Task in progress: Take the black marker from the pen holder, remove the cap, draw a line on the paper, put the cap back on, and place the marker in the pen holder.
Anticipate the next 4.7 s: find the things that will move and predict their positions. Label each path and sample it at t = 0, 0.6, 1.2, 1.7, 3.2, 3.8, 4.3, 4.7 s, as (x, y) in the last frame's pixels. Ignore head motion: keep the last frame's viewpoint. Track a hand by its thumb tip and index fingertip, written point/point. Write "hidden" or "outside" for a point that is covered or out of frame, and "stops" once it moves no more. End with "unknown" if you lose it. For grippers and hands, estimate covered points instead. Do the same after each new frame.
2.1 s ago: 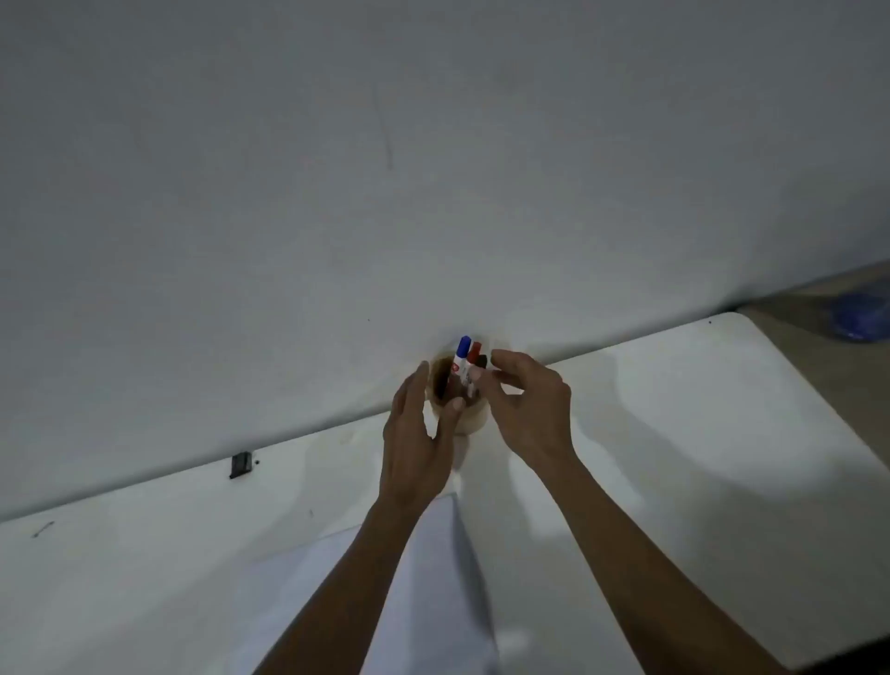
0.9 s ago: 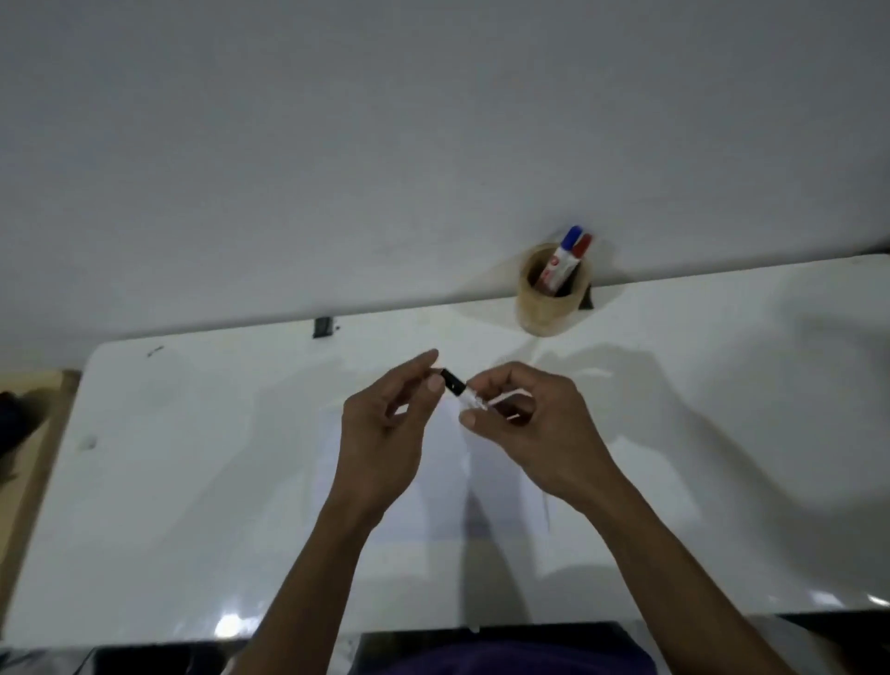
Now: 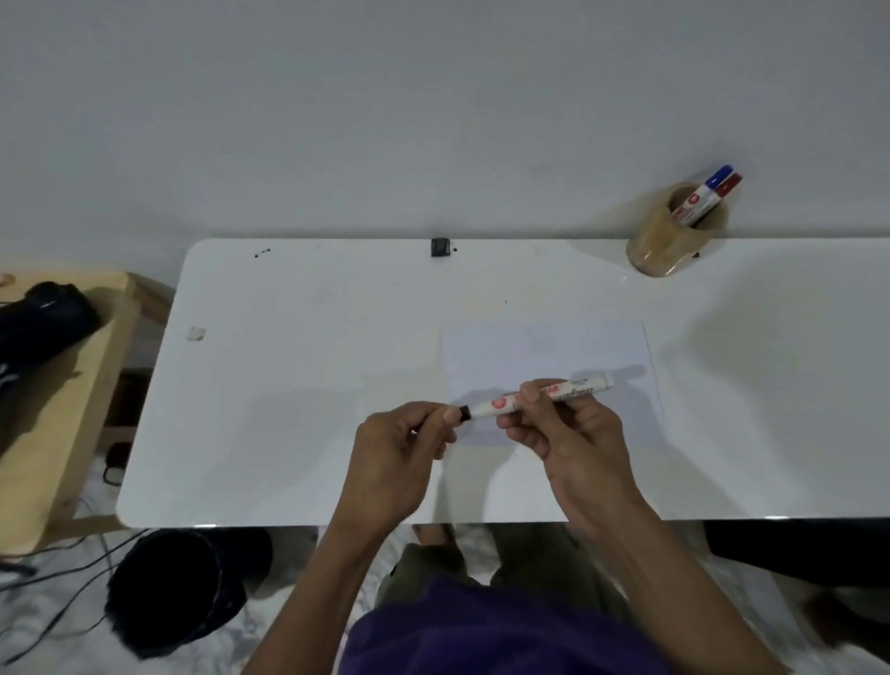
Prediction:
black marker with white barrel: (535, 397) (555, 359) (519, 320) (503, 329) (535, 300) (516, 339) (551, 385) (551, 380)
black marker cap: (460, 415) (372, 327) (380, 327) (380, 327) (380, 327) (387, 333) (458, 374) (472, 373)
left hand: (450, 408)/(461, 430) (371, 334)/(371, 330) (460, 407)/(447, 368) (462, 415)/(447, 373) (424, 364)/(393, 334) (382, 324)/(390, 326) (445, 368)/(468, 369) (468, 368)/(485, 370)
right hand: (532, 391)/(519, 393) (536, 356)/(538, 350) (487, 324)/(497, 319) (473, 325)/(485, 328) (500, 308)/(515, 294) (501, 321)/(501, 327) (537, 363)/(531, 373) (533, 359)/(529, 367)

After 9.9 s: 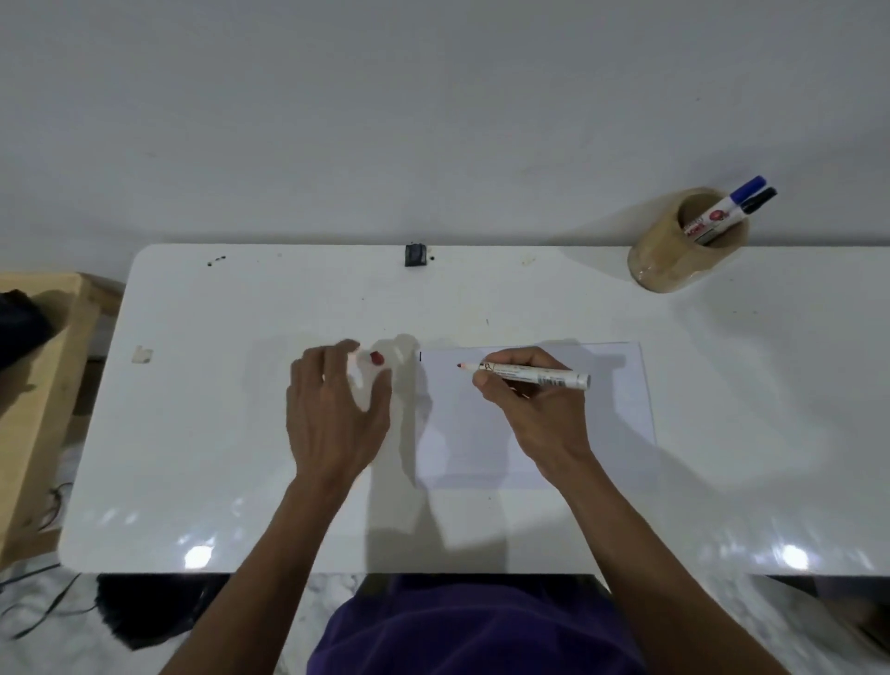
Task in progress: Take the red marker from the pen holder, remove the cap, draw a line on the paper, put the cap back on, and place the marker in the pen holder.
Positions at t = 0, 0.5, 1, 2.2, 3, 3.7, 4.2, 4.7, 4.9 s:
red marker with white barrel: (528, 374) (483, 358) (478, 357) (505, 337) (476, 409) (530, 415) (688, 353) (795, 199) (753, 212)
red marker cap: (377, 358) (377, 358) (377, 358) (377, 358) (379, 399) (449, 404) (664, 281) (886, 154) (801, 186)
left hand: (382, 374)/(356, 350) (431, 445)/(418, 403) (429, 444)/(416, 400) (384, 377)/(366, 349) (366, 395)/(391, 398) (439, 396)/(455, 404) (680, 306)/(683, 312) (734, 234)/(678, 196) (733, 236)/(677, 195)
right hand: (481, 376)/(492, 371) (442, 356)/(454, 360) (439, 353)/(450, 357) (458, 345)/(478, 334) (440, 402)/(454, 407) (519, 417)/(568, 381) (665, 344)/(688, 313) (845, 178)/outside (775, 205)/(819, 167)

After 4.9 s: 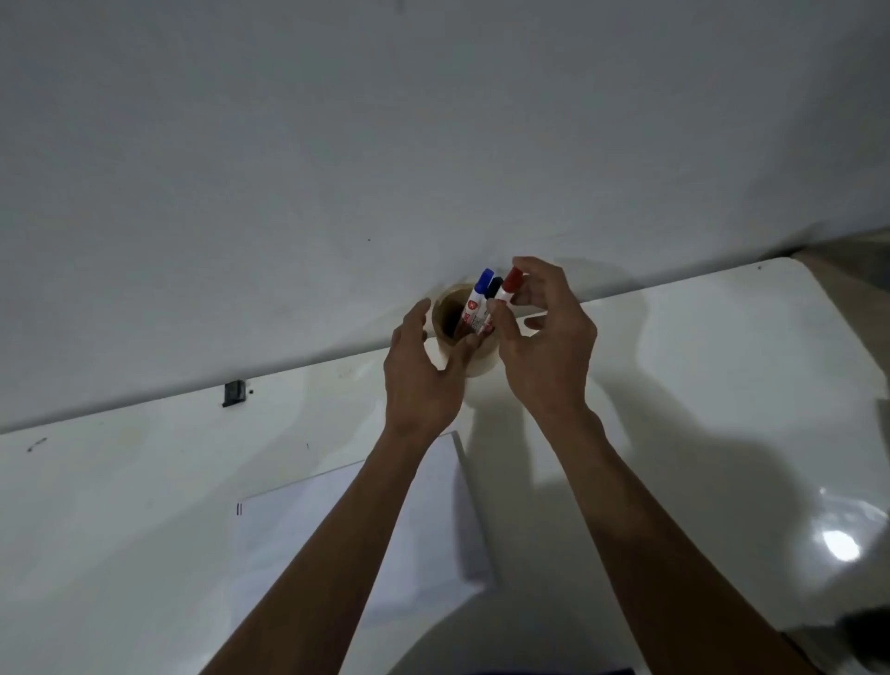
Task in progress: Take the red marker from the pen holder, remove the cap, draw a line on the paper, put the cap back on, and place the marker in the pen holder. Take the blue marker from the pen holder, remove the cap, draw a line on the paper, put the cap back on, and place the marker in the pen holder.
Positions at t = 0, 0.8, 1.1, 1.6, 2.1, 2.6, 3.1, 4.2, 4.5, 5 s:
blue marker with white barrel: (471, 306) (469, 305) (475, 276) (466, 332) (316, 534) (288, 560) (311, 508) (301, 487) stops
red marker cap: (513, 280) (495, 290) stops
blue marker cap: (484, 280) (483, 277) (509, 239) (464, 418) (221, 588) (153, 613) (185, 509) stops
left hand: (477, 332)/(430, 299) (466, 341)/(434, 299) (468, 337)/(437, 295) (367, 413)/(355, 386) (227, 605)/(216, 580) (156, 620)/(153, 623) (184, 516)/(182, 517) (258, 593)/(242, 551) stops
right hand: (498, 300)/(518, 262) (472, 279)/(490, 277) (497, 229)/(517, 241) (451, 404)/(450, 349) (246, 564)/(259, 562) (245, 572)/(242, 577) (265, 526)/(271, 521) (255, 501)/(269, 502) (257, 500)/(270, 503) (260, 513)/(270, 512)

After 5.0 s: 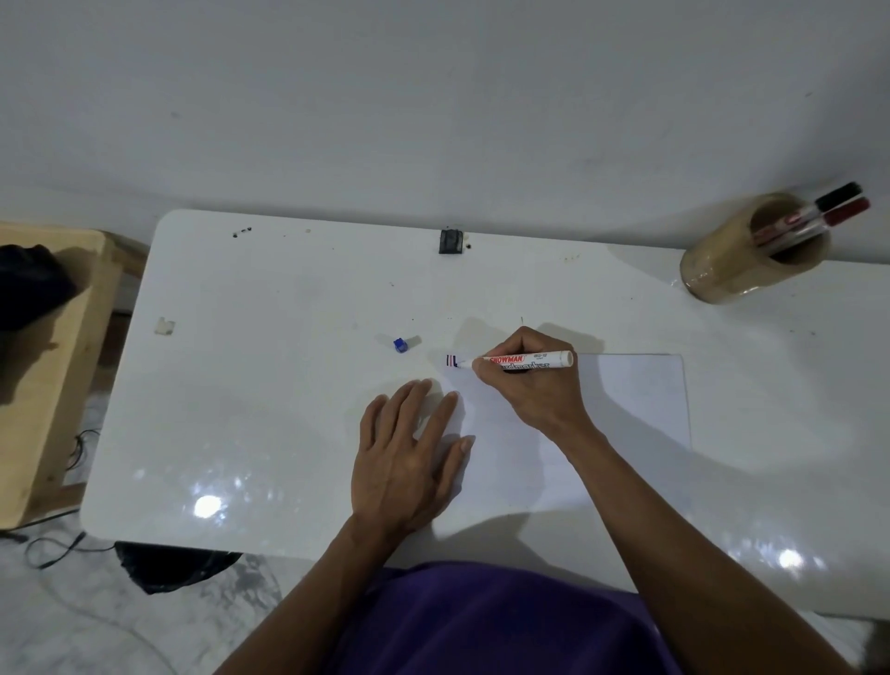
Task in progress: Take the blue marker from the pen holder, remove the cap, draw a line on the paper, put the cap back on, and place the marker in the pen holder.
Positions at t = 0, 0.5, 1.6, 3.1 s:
blue marker with white barrel: (519, 362) (532, 344) (510, 415) outside
blue marker cap: (400, 344) (400, 344) (408, 389) outside
left hand: (460, 439)/(443, 396) (463, 438)/(446, 393) (395, 371)/(425, 390) (785, 276)/(744, 259)
right hand: (481, 369)/(494, 371) (490, 346)/(510, 343) (471, 402)/(481, 402) outside

